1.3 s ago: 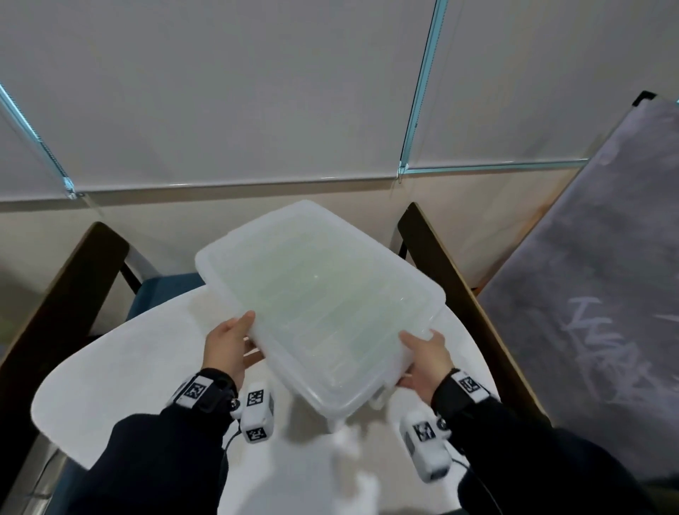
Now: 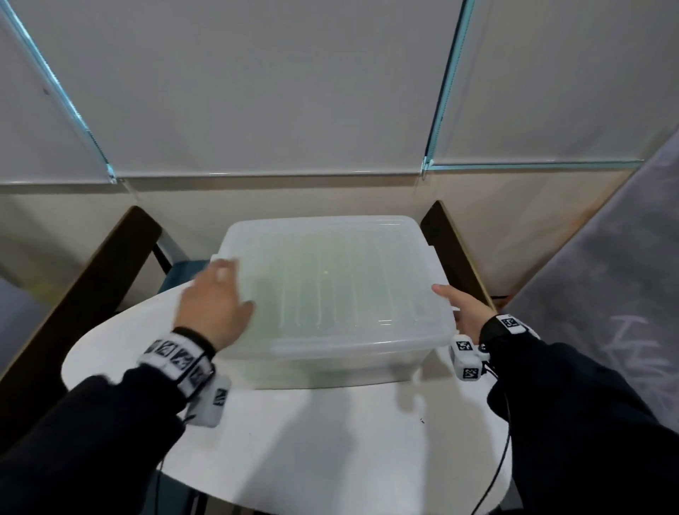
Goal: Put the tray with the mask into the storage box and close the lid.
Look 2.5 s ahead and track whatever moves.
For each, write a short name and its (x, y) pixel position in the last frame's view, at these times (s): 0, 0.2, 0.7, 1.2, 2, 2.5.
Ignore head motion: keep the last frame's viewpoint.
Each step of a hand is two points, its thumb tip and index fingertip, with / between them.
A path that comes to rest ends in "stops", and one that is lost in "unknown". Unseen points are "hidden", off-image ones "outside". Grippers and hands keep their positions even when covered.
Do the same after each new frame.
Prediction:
left hand: (253, 305)/(234, 266) (359, 321)/(346, 284) (364, 327)/(353, 288) (214, 291)/(189, 275) (212, 286)/(211, 275) (270, 319)/(264, 286)
right hand: (425, 292)/(428, 302) (427, 278)/(441, 277) (431, 281)/(445, 271) (278, 374)/(281, 313) (276, 354)/(277, 310) (387, 320)/(398, 291)

